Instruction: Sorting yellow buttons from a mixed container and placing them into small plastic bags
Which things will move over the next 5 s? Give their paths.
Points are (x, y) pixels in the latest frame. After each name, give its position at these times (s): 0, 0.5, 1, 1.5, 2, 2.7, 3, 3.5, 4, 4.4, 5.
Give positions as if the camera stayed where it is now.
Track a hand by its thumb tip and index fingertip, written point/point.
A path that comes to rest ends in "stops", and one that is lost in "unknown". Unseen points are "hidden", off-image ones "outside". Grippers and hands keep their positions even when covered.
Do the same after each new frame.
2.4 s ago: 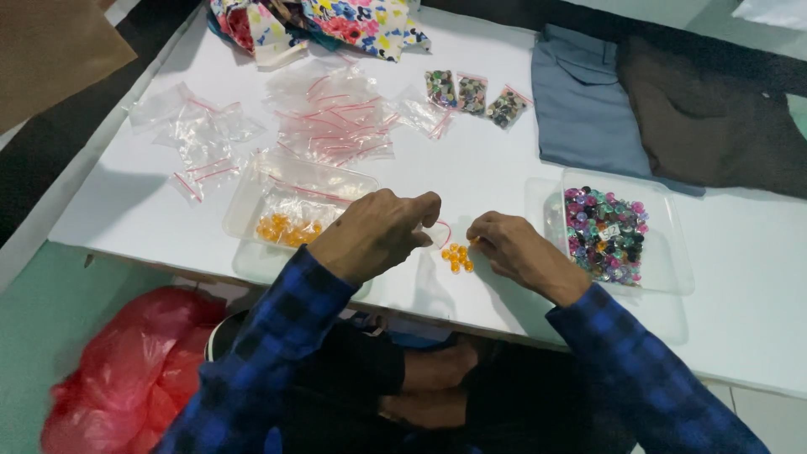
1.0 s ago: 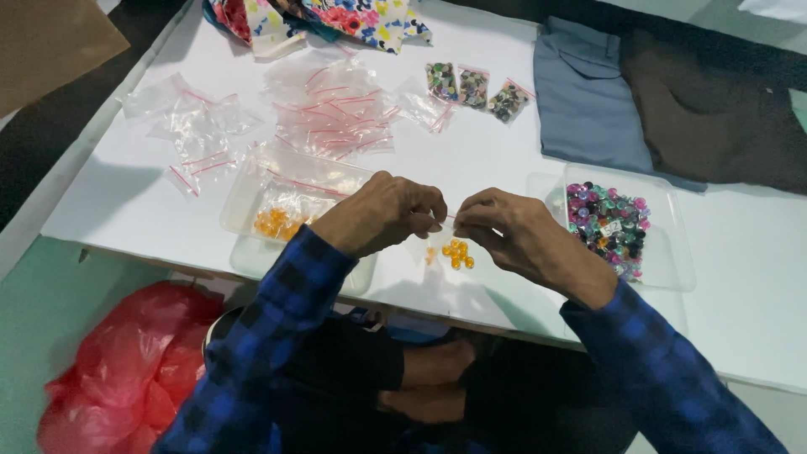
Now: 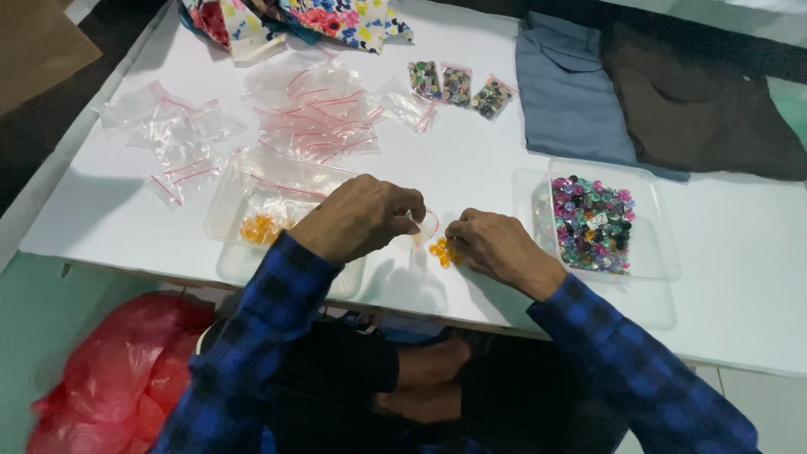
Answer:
few yellow buttons: (453, 246) (456, 219) (436, 218) hidden hidden hidden hidden hidden hidden hidden hidden
few yellow buttons: hidden hidden hidden hidden hidden (452, 225) (428, 212) hidden hidden hidden hidden
left hand: (414, 224)/(416, 222) (412, 225)/(412, 212) (422, 231)/(423, 211) (420, 226)/(423, 210) (408, 226)/(404, 227) (401, 229)/(398, 222) (413, 230)/(411, 215) (404, 226)/(404, 218) (394, 224)/(396, 211) (394, 223)/(396, 212) (390, 219)/(395, 211)
right hand: (457, 242)/(452, 240) (461, 220)/(456, 210) (441, 224)/(428, 201) (445, 230)/(427, 183) (457, 239)/(448, 207) (455, 233)/(451, 220) (429, 215)/(428, 204) (459, 215)/(444, 202) (448, 243)/(440, 249) (452, 249)/(434, 238) (449, 247)/(437, 245)

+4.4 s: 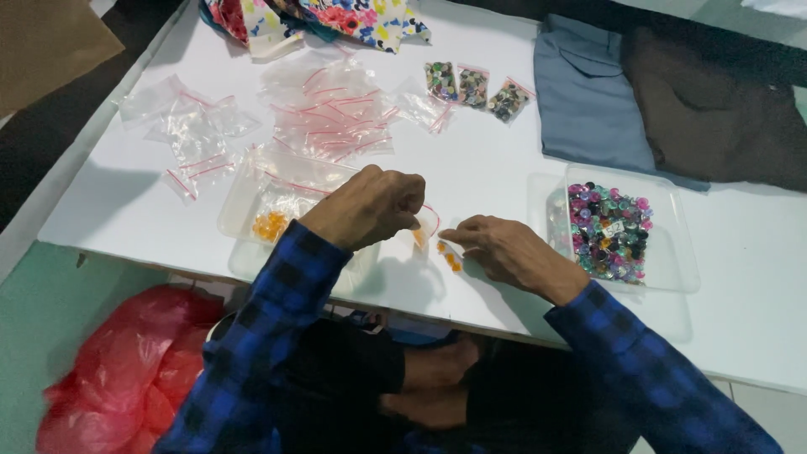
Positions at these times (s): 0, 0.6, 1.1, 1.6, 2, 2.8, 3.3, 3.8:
small clear zip bag: (425, 228) (425, 227) (425, 229) (432, 231) (421, 227) (433, 234) (444, 232) (461, 230)
few yellow buttons: hidden (444, 252) (453, 225) (448, 215) hidden hidden hidden hidden
few yellow buttons: hidden hidden (448, 266) (448, 266) (446, 252) (442, 220) hidden hidden
left hand: (407, 221)/(409, 211) (403, 217)/(408, 209) (409, 225)/(408, 214) (416, 224)/(417, 215) (403, 218)/(405, 211) (418, 223)/(420, 218) (441, 217)/(431, 211) (476, 199)/(467, 195)
right hand: (465, 250)/(446, 237) (462, 247)/(449, 245) (459, 231)/(452, 222) (451, 214)/(445, 201) (452, 269)/(441, 269) (446, 221)/(441, 210) (442, 231)/(460, 179) (484, 196)/(484, 180)

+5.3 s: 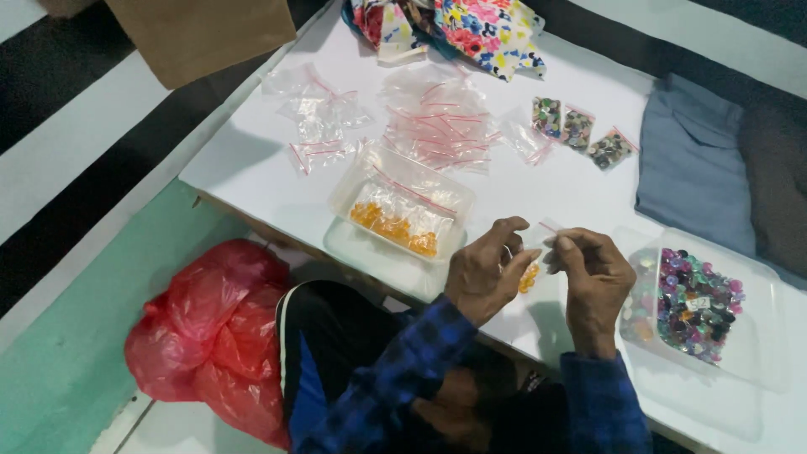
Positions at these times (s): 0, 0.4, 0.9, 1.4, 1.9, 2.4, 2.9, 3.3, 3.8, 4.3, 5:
small clear zip bag: (533, 259) (386, 200) (377, 195) (377, 195) (379, 196) hidden hidden hidden hidden hidden hidden
left hand: (535, 253)/(526, 225) (372, 191)/(349, 165) (379, 209)/(366, 214) (380, 208)/(362, 216) (376, 206)/(366, 209) (393, 206)/(388, 199) (666, 303)/(664, 303) (695, 299)/(704, 293) (682, 302)/(702, 297) (700, 297)/(709, 291) (736, 302)/(745, 287)
right hand: (562, 236)/(563, 233) (395, 167)/(395, 165) (391, 204)/(391, 197) (399, 215)/(384, 199) (396, 195)/(391, 184) (445, 160)/(435, 154) (752, 275)/(730, 270) (718, 324)/(709, 312) (759, 350)/(738, 330) (756, 321)/(757, 305) (737, 301)/(749, 286)

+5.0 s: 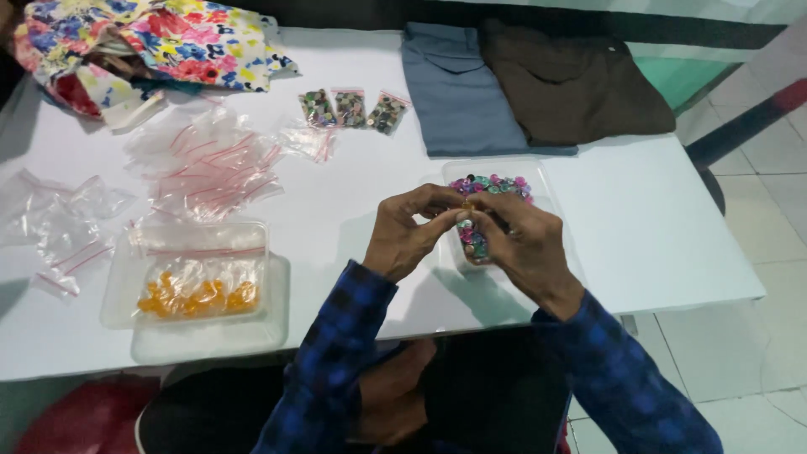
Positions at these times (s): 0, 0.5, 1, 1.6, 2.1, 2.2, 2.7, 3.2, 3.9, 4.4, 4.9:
few yellow buttons: (467, 207) (352, 266) (358, 264) (362, 263) stops
left hand: (471, 215)/(469, 200) (352, 265)/(350, 255) (354, 272)/(354, 267) (356, 268)/(358, 262) (356, 264)/(351, 242) (373, 259)/(371, 243) (476, 232)/(484, 229) (473, 219)/(478, 219) (469, 214)/(481, 208) (467, 210)/(479, 202) (466, 207)/(477, 200)
right hand: (470, 214)/(469, 199) (355, 265)/(355, 260) (361, 269)/(358, 253) (364, 270)/(364, 254) (384, 275)/(387, 249) (426, 268)/(427, 253) (519, 244)/(511, 240) (529, 227)/(515, 222) (510, 232)/(503, 227) (513, 192)/(502, 187) (498, 239)/(495, 233)

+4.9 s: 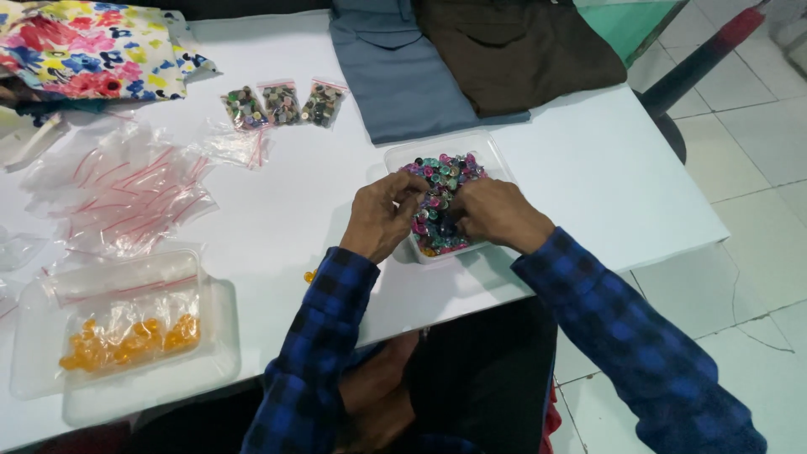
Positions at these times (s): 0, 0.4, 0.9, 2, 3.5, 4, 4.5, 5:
left hand: (418, 197)/(428, 188) (441, 212)/(442, 184) (442, 206)/(443, 201) (434, 202)/(435, 198) (432, 201)/(431, 195) (431, 204)/(430, 197) (431, 204)/(432, 196) (437, 212)/(439, 198)
right hand: (459, 224)/(456, 218) (457, 193)/(453, 183) (483, 216)/(479, 216) (463, 190)/(450, 196) (470, 174)/(458, 163) (448, 165)/(443, 156) (467, 213)/(450, 204) (451, 202)/(444, 197)

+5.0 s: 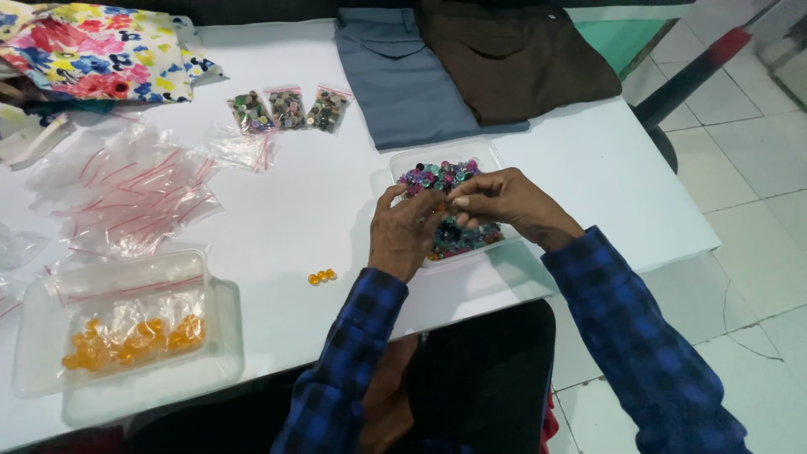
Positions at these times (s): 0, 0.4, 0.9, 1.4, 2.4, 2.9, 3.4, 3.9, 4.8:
few yellow buttons: hidden (456, 206) (384, 253) (309, 302) (312, 294) (321, 297) (323, 300) (324, 299) (334, 293)
left hand: (442, 215)/(444, 201) (443, 215)/(447, 201) (428, 224)/(430, 218) (315, 302)/(309, 295) (317, 302)/(313, 286) (317, 305)/(315, 286) (317, 309)/(315, 286) (320, 306)/(315, 284) (319, 288)/(309, 270)
right hand: (456, 204)/(449, 199) (455, 188)/(442, 201) (432, 218)/(426, 203) (318, 298)/(315, 294) (319, 297)/(311, 279) (325, 300)/(320, 277) (329, 302)/(321, 284) (331, 305)/(324, 280) (396, 278)/(392, 259)

